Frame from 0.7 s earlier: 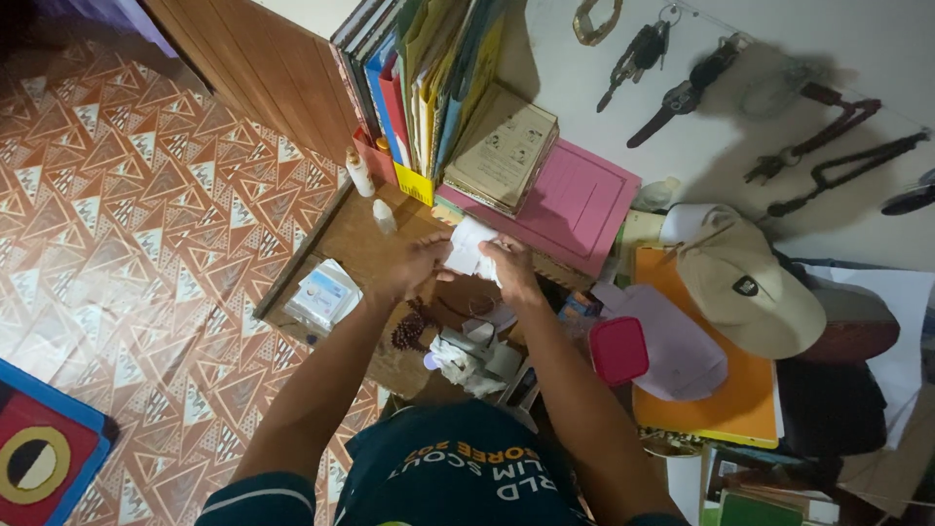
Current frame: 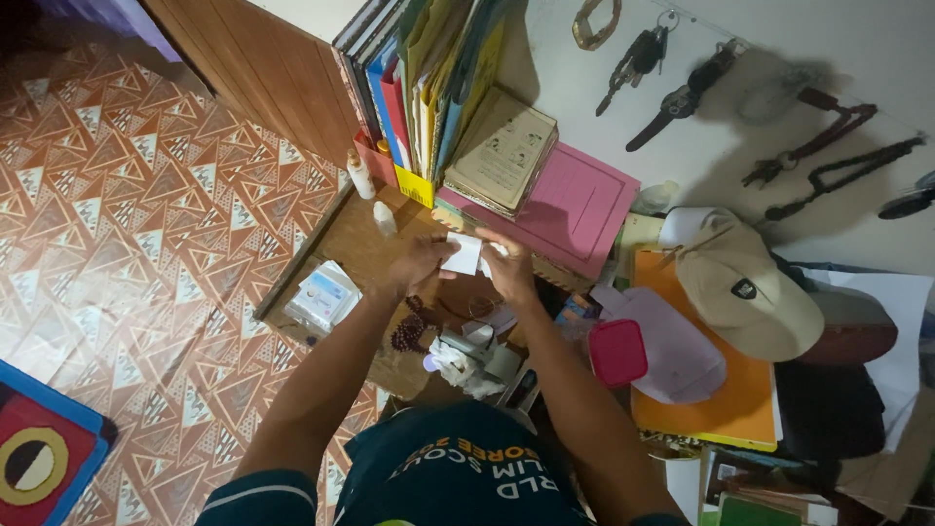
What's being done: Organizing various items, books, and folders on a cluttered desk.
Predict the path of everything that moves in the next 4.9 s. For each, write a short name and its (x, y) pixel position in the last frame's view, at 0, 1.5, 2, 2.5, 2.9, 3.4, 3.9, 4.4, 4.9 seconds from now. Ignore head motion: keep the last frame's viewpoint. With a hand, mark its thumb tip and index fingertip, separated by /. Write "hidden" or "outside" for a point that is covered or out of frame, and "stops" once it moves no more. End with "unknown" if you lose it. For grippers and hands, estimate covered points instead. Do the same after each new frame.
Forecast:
small white square pad: (462, 254) (458, 254) (465, 251) (454, 278) stops
clear plastic packet with blue label: (323, 297) (323, 297) (338, 286) (348, 282) (399, 287) (443, 246) (451, 247) (449, 251) (440, 242)
crumpled white tissue: (495, 256) (481, 276) (485, 277) (492, 279) (456, 287) (479, 275) (485, 276) (482, 265) (493, 277)
left hand: (455, 243)/(462, 241) (400, 271)/(404, 265) (347, 300)/(307, 267) (343, 274)/(326, 262) (401, 272)/(398, 260) (435, 253)/(438, 242) (438, 250)/(445, 237) (423, 234)/(443, 233) (431, 245)/(430, 234)
right hand: (481, 246)/(478, 233) (475, 251)/(477, 249) (482, 254)/(485, 250) (486, 261)/(490, 251) (436, 274)/(433, 268) (467, 258)/(464, 250) (475, 255)/(471, 243) (478, 246)/(467, 242) (480, 258)/(472, 229)

